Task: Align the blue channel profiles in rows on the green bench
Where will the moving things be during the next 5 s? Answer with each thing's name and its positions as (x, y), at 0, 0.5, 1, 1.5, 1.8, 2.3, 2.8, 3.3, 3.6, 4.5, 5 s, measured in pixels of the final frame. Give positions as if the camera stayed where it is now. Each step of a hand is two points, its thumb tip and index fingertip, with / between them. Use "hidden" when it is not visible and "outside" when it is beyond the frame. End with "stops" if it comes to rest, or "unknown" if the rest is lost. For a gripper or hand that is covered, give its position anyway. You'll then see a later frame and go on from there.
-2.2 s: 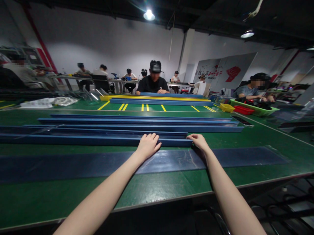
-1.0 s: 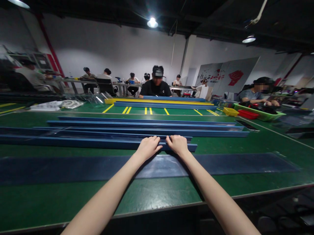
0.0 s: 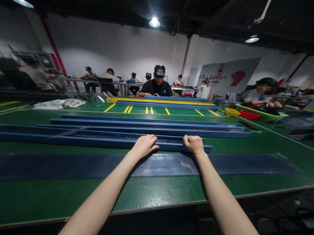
right hand: (185, 136)/(186, 142) (188, 136)/(189, 142) (188, 136)/(188, 142) (188, 136)/(188, 142) (188, 136)/(188, 142) (188, 136)/(188, 142) (187, 136)/(187, 142) (183, 136)/(184, 142) (177, 137)/(178, 143) (174, 136)/(175, 142) (181, 135)/(182, 142)

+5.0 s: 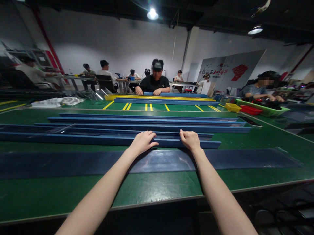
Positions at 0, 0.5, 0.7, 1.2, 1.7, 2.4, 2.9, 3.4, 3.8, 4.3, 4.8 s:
long blue channel profile: (109, 140) (114, 140) (114, 140) (114, 140) (114, 140) (115, 141) (115, 140) (118, 140) stops
right hand: (181, 131)/(182, 138) (190, 132)/(190, 137) (189, 132)/(190, 138) (179, 132)/(181, 139) (176, 132)/(176, 139) (176, 132)/(177, 139) (177, 132)/(178, 138) (185, 132)/(186, 139) stops

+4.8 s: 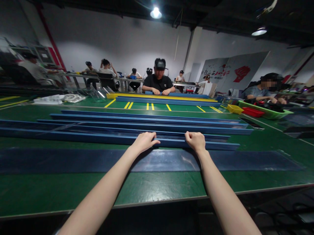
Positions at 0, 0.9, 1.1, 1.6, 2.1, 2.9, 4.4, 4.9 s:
right hand: (187, 133)/(187, 139) (176, 134)/(177, 139) (176, 133)/(178, 139) (180, 133)/(181, 139) (187, 133)/(188, 138) (187, 133)/(187, 138) (184, 132)/(186, 138) (177, 133)/(178, 139)

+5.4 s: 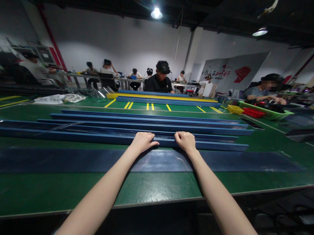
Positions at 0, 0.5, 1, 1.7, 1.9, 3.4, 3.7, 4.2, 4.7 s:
long blue channel profile: (125, 139) (125, 139) (125, 139) (130, 139) (129, 139) (131, 139) (134, 140) stops
right hand: (177, 133)/(178, 139) (177, 133)/(178, 138) (178, 133)/(178, 138) (190, 133)/(190, 139) (190, 133)/(190, 139) (178, 133)/(179, 139) (185, 133)/(186, 139) (187, 134)/(187, 140) (182, 133)/(183, 140)

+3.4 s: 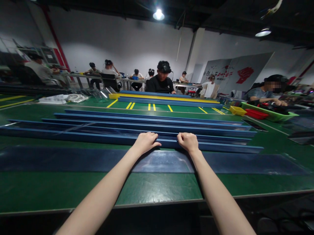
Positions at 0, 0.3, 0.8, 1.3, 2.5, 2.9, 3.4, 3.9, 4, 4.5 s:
right hand: (180, 134)/(181, 140) (187, 134)/(188, 140) (188, 135)/(189, 140) (183, 134)/(185, 140) stops

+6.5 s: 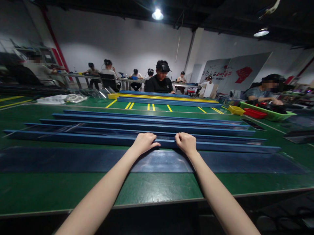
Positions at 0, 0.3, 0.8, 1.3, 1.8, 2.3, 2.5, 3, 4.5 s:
long blue channel profile: (144, 141) (144, 141) (144, 141) (150, 141) stops
right hand: (177, 134)/(178, 140) (178, 134)/(178, 139) (182, 134)/(182, 139) (189, 135)/(189, 139) (183, 134)/(185, 140) stops

